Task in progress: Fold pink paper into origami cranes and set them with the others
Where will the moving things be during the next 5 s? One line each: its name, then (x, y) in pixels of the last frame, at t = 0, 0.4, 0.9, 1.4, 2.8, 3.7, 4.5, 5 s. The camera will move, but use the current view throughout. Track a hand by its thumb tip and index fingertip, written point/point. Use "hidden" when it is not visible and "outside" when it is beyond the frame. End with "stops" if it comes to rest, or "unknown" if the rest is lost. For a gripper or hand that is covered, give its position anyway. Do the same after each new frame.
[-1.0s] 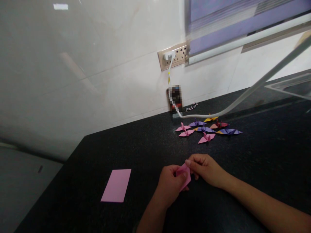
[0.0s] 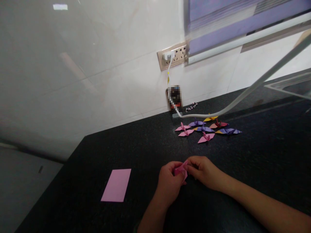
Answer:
partly folded pink origami paper: (182, 172) (181, 172) (181, 164) (182, 168) (183, 169) (177, 166) (186, 170) (187, 170)
left hand: (187, 170)/(187, 166) (186, 171)/(185, 165) (176, 161)/(178, 158) (180, 163)/(183, 159) (181, 162)/(183, 160) (174, 160)/(176, 161) (185, 164)/(187, 163) (186, 164)/(186, 164)
right hand: (186, 167)/(186, 173) (187, 164)/(187, 167) (182, 171)/(186, 179) (184, 165)/(190, 174) (183, 162)/(184, 167) (184, 174)/(186, 171) (187, 161)/(186, 162) (189, 159)/(186, 161)

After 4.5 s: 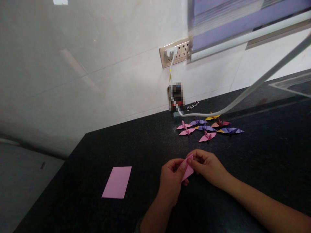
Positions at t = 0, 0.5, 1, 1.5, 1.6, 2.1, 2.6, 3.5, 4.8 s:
right hand: (188, 160)/(187, 160) (190, 157)/(187, 159) (190, 156)/(186, 158) (190, 154)/(187, 157) (190, 154)/(187, 157) (190, 153)/(187, 157) (190, 154)/(187, 157) (189, 156)/(188, 159) (192, 165)/(187, 162)

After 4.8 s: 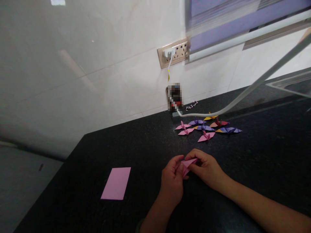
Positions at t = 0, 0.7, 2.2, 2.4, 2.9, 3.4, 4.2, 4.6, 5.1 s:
partly folded pink origami paper: (186, 166) (186, 166) (186, 165) (185, 167) (186, 170) (185, 167) (186, 169) (185, 169) (178, 160)
left hand: (184, 165)/(184, 157) (183, 164)/(186, 159) (186, 167)/(184, 160) (186, 167)/(184, 159) (186, 166)/(182, 159) (184, 164)/(182, 159) (187, 166)/(184, 163) (184, 163)/(182, 161) (175, 159)/(174, 157)
right hand: (191, 165)/(186, 162) (191, 164)/(186, 163) (185, 164)/(186, 166) (186, 164)/(186, 167) (187, 160)/(187, 162) (185, 162)/(185, 160) (189, 153)/(192, 167) (188, 156)/(190, 162) (185, 162)/(187, 166)

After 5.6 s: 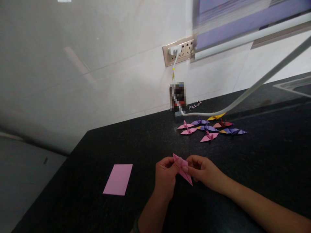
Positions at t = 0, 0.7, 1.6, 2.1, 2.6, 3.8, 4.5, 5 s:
partly folded pink origami paper: (183, 168) (187, 173) (176, 161) (188, 175) (186, 160) stops
left hand: (181, 160)/(183, 162) (183, 163)/(186, 169) (169, 154)/(173, 159) (178, 160)/(185, 163) (188, 164)/(192, 165) (182, 159)/(189, 158) (188, 165)/(193, 160) (188, 164)/(193, 160)
right hand: (183, 170)/(188, 172) (181, 173)/(185, 181) (184, 167)/(191, 178) (187, 169)/(186, 178) (189, 159)/(194, 171) (193, 160)/(189, 162) (194, 158)/(189, 152) (195, 159)/(188, 152)

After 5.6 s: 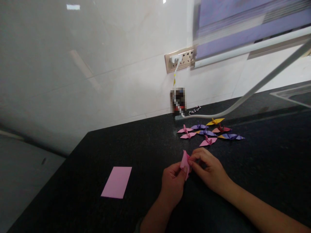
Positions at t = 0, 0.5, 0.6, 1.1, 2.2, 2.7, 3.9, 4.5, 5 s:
left hand: (188, 167)/(194, 166) (185, 165)/(189, 162) (186, 166)/(191, 163) (179, 160)/(190, 163) (187, 166)/(191, 163) (187, 166)/(190, 163) (186, 165)/(188, 159) (185, 163)/(189, 161) (187, 165)/(189, 165)
right hand: (192, 162)/(190, 162) (193, 162)/(190, 163) (192, 165)/(189, 163) (191, 165)/(189, 167) (190, 170)/(184, 170) (191, 172)/(182, 169) (192, 172)/(183, 168) (191, 165)/(191, 164) (189, 163)/(190, 167)

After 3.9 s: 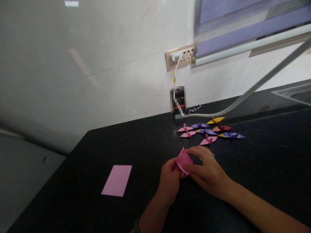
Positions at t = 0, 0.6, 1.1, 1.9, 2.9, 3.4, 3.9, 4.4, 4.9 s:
partly folded pink origami paper: (184, 162) (185, 162) (189, 164) (192, 169) (191, 173) (190, 172) (189, 171) (189, 166) (195, 165)
left hand: (186, 164)/(188, 158) (185, 162)/(189, 160) (187, 164)/(189, 163) (185, 166)/(188, 171) (185, 167)/(190, 170) (187, 167)/(192, 168) (186, 166)/(190, 166) (185, 163)/(186, 162) (185, 164)/(188, 163)
right hand: (192, 171)/(183, 167) (191, 164)/(191, 162) (189, 162)/(190, 166) (192, 164)/(188, 161) (195, 165)/(189, 166) (194, 167)/(188, 166) (193, 168)/(188, 168) (192, 162)/(191, 152) (192, 158)/(193, 164)

